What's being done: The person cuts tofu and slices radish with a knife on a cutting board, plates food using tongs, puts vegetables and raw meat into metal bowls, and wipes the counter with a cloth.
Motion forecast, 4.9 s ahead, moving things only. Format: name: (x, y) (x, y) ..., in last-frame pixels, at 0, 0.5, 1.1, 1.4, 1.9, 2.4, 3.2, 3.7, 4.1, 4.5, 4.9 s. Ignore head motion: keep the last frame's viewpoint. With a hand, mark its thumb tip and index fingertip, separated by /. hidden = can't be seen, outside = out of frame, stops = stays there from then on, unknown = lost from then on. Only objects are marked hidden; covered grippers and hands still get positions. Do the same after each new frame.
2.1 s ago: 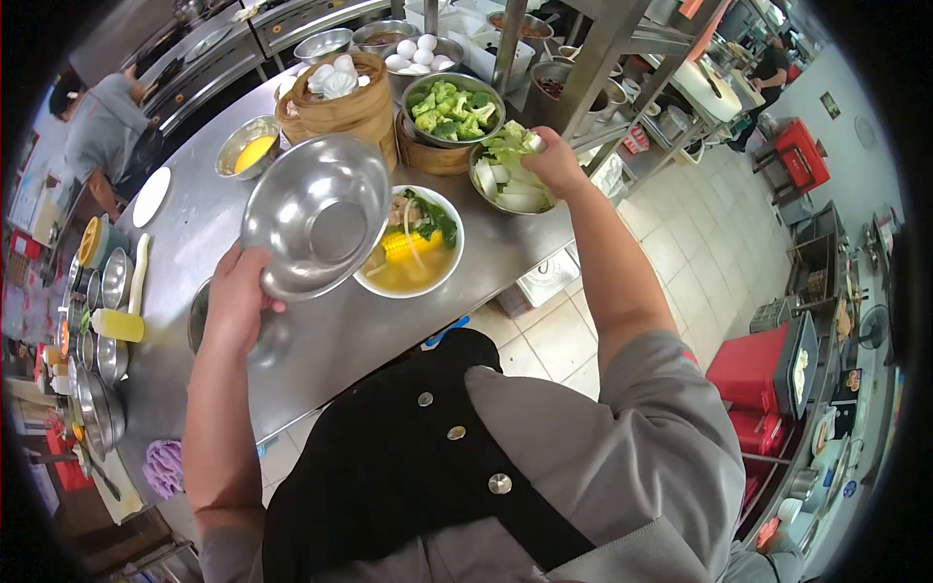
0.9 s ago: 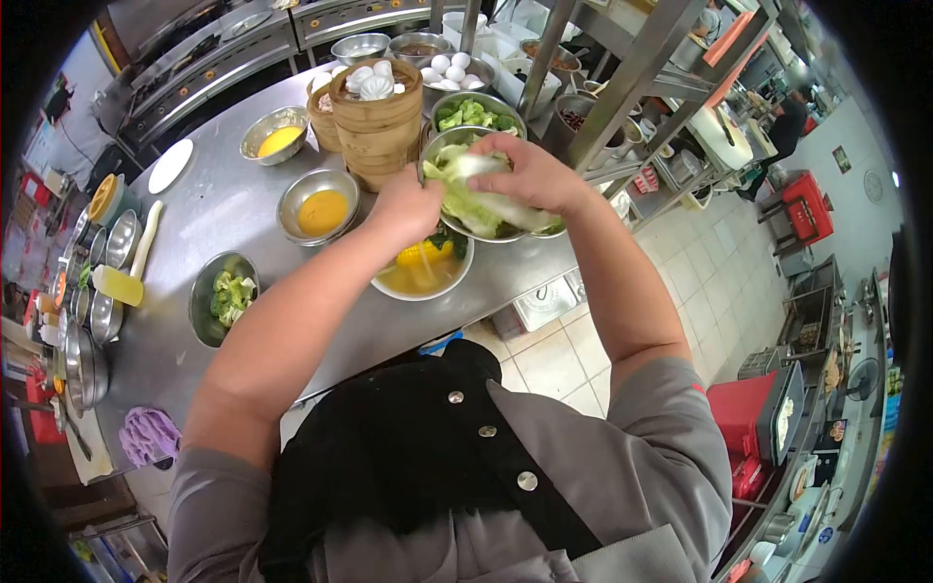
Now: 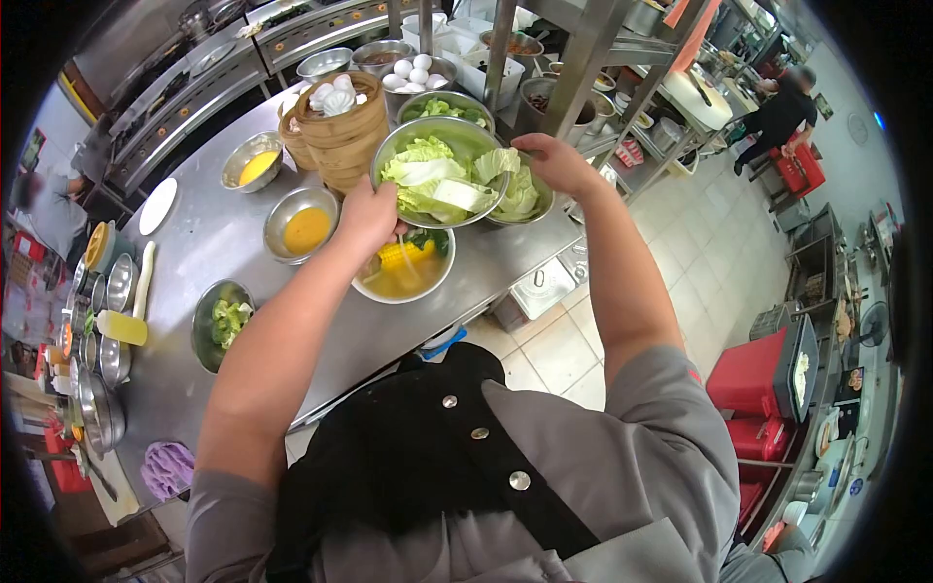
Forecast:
steel mixing bowl for cabbage: (440, 172) (442, 175) (407, 183) (405, 187) (383, 214) (141, 361) (170, 400) stops
handful of napa cabbage leaves: (434, 179) (438, 184) (400, 191) (398, 195) (379, 223) (143, 365) (165, 403) stops
napa cabbage leaf: (503, 168) (467, 158) hidden hidden hidden hidden hidden hidden hidden hidden hidden
long napa cabbage leaf: hidden hidden (504, 173) (517, 134) hidden hidden hidden hidden hidden hidden hidden
steel bowl full of broccoli: (443, 109) (443, 109) (443, 109) (443, 109) (443, 125) (461, 102) (506, 182) (493, 190) stops
left hand: (390, 186)/(395, 189) (395, 188)/(399, 190) (351, 203)/(354, 195) (351, 205)/(352, 201) (326, 240)/(333, 233) (137, 410)/(141, 398) (174, 449)/(184, 443) (298, 575)/(304, 573) outside (380, 547)/(377, 548) (381, 541)/(374, 541)
right hand: (524, 169)/(514, 148) (503, 149)/(492, 135) (513, 171)/(513, 158) (527, 130)/(532, 119) (490, 146)/(492, 133) (489, 145)/(493, 132) (545, 201)/(550, 172) (285, 469)/(290, 464) (298, 453)/(305, 450) (291, 380)/(294, 383) (244, 308)/(253, 288)

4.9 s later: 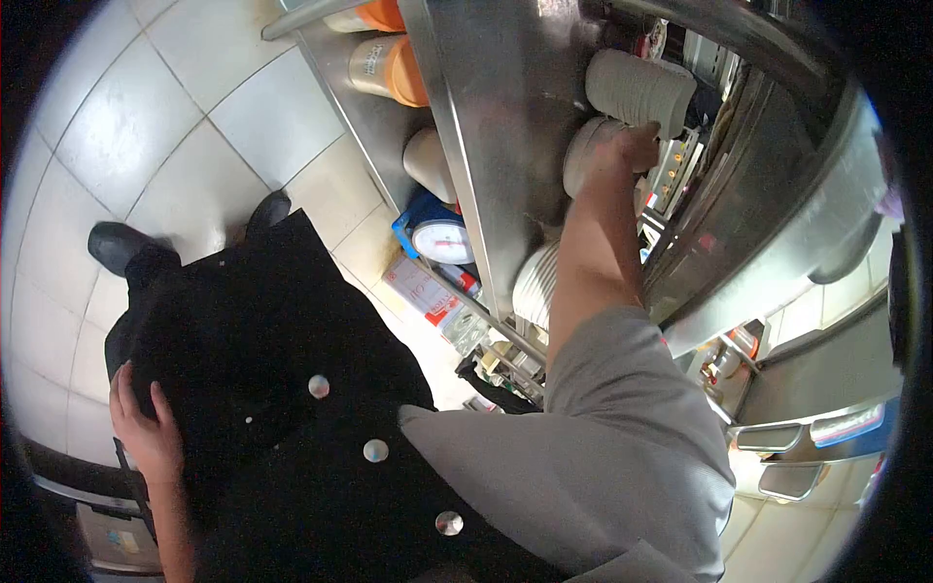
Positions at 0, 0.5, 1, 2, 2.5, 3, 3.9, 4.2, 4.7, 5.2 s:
white square dish: hidden (682, 97) (558, 134) hidden hidden hidden hidden hidden hidden hidden
left hand: (146, 384)/(125, 363) (130, 370)/(116, 351) (96, 401)/(73, 379) unknown
right hand: (658, 124)/(654, 133) (664, 104)/(673, 116) (534, 178)/(550, 168) unknown

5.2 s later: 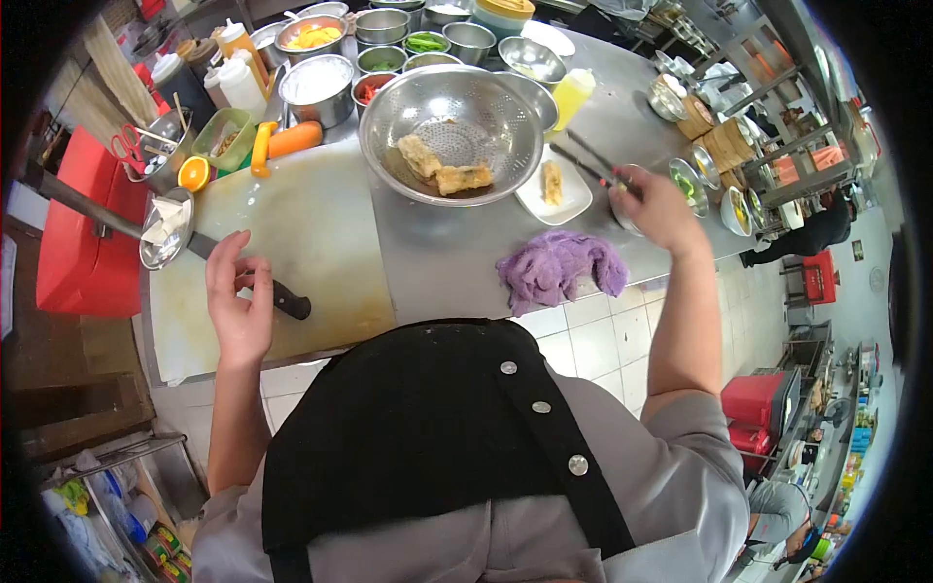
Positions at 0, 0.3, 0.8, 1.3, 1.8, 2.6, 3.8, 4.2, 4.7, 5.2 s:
metal tongs: (595, 163) (489, 173) (582, 185) (440, 155) (601, 172) (151, 14) hidden hidden hidden hidden
fried roll: (464, 178) (463, 179) (551, 188) (547, 192) stops
fried roll: (418, 156) (418, 156) (418, 156) (416, 153) (572, 159) hidden hidden hidden (557, 186) (551, 186)
steel colander: (450, 134) (450, 134) (450, 134) (450, 134) (450, 134) (450, 134) (469, 127) (450, 117) (438, 130) (438, 130)
left hand: (263, 263)/(248, 233) (273, 260)/(259, 228) (249, 275)/(234, 247) (248, 292)/(231, 265) (237, 288)/(222, 262) (168, 358)/(149, 344) (186, 307)/(170, 285) (205, 315)/(188, 293) (221, 314)/(205, 290) (285, 289)/(270, 261)
right hand: (610, 195)/(613, 178) (525, 172)/(521, 151) (607, 198)/(619, 203) (452, 166)/(476, 165) (625, 191)/(626, 178) (183, 10)/(151, 2) (537, 102)/(544, 104) (523, 149)/(531, 147) (617, 164)/(611, 178) (590, 205)/(580, 208)

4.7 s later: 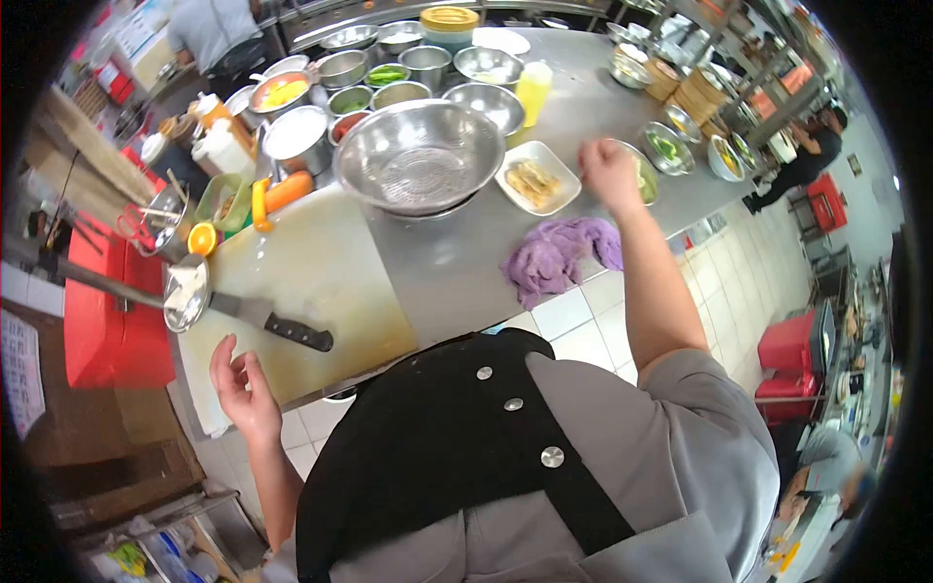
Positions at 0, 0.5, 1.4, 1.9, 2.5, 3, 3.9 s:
handful of napa cabbage leaves: (641, 179) (641, 179) (641, 179) (641, 179) hidden hidden (663, 178)
white square dish: (536, 179) (533, 178) (628, 427) outside outside hidden hidden
fried roll: (539, 175) (543, 178) (634, 436) outside hidden hidden hidden
fried roll: (526, 187) (526, 187) (620, 430) (667, 579) hidden hidden hidden
fried roll: (534, 178) (534, 180) (632, 431) outside hidden hidden hidden
left hand: (250, 357)/(232, 337) (303, 322)/(285, 300) (490, 312)/(500, 286) (627, 439)/(636, 425) (630, 489)/(632, 478) (637, 482)/(634, 463) (636, 170)/(631, 178)
right hand: (583, 142)/(583, 157) (574, 188)/(566, 194) (645, 468)/(641, 456) outside outside outside (738, 421)/(734, 422)

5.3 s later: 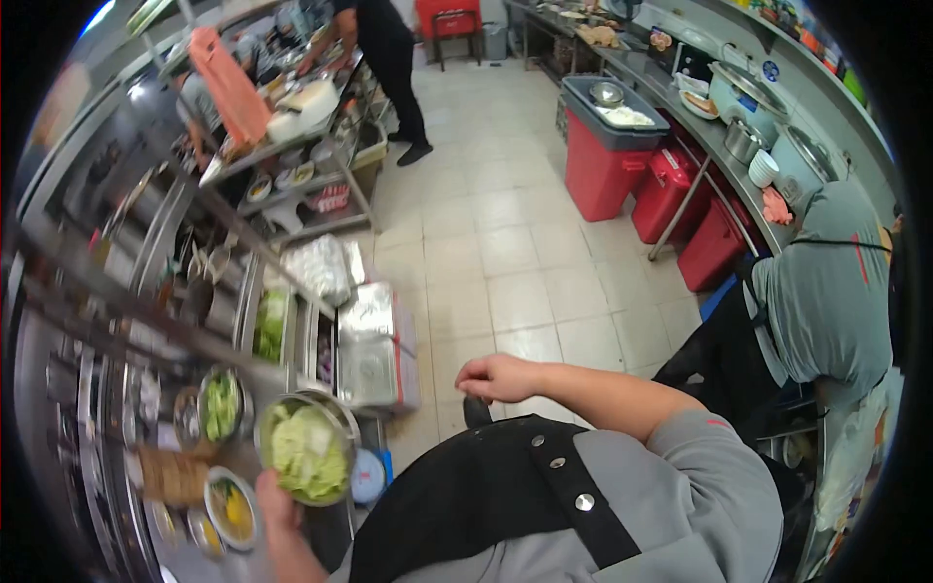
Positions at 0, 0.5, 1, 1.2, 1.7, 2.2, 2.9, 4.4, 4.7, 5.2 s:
steel mixing bowl for cabbage: (305, 450) (480, 172) (494, 100) (485, 86) (484, 60) (477, 40) (504, 24) (548, 21) stops
handful of napa cabbage leaves: (308, 453) (480, 162) (493, 89) (485, 76) (484, 52) (479, 34) (505, 19) (546, 17) stops
left hand: (274, 464)/(286, 458) (446, 164)/(454, 172) (468, 87)/(469, 98) (463, 76)/(465, 86) (466, 52)/(469, 57) (466, 33)/(469, 37) (494, 17)/(496, 21) (542, 15)/(542, 20) stops
right hand: (466, 386)/(463, 385) (516, 155)/(512, 165) (525, 86)/(521, 95) (527, 73)/(525, 78) (540, 67)/(541, 68) (539, 39)/(541, 40) (554, 10)/(555, 11) outside (566, 9)/(568, 11) (564, 11)/(568, 13)

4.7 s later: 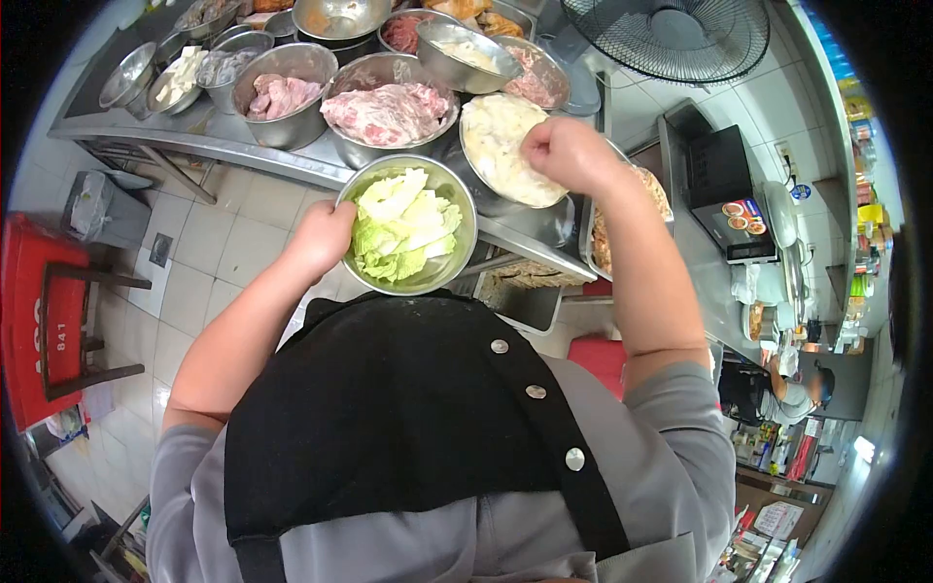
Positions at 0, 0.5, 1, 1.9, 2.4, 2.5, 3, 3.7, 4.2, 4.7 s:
steel mixing bowl for cabbage: (407, 223) (413, 223) (416, 225) (418, 223) (421, 221) (421, 220) (419, 215) (272, 182) (280, 261) (276, 231)
handful of napa cabbage leaves: (404, 224) (409, 225) (411, 225) (414, 224) (416, 225) (416, 225) (414, 219) (271, 190) (277, 266) hidden
steel bowl with broccoli and white slices: hidden hidden hidden hidden hidden hidden hidden (452, 191) (323, 190) (277, 218)
pale raw meat slice: hidden (503, 149) (539, 128) hidden hidden hidden hidden hidden hidden hidden
pale raw meat slice: hidden hidden hidden (543, 159) (530, 153) (460, 187) hidden hidden hidden hidden
left hand: (350, 204)/(352, 218) (355, 205)/(353, 221) (357, 204)/(356, 219) (358, 203)/(361, 219) (360, 202)/(359, 218) (360, 203)/(360, 218) (345, 197)/(352, 208) (203, 195)/(235, 180) (235, 208)/(266, 214) (220, 235)/(237, 229)
right hand: (529, 154)/(529, 151) (506, 158)/(511, 150) (564, 131)/(564, 129) (556, 171)/(552, 160) (553, 153)/(544, 139) (522, 171)/(502, 150) (478, 198)/(472, 183) (516, 181)/(516, 164) (399, 158)/(402, 142) (569, 64)/(569, 66)

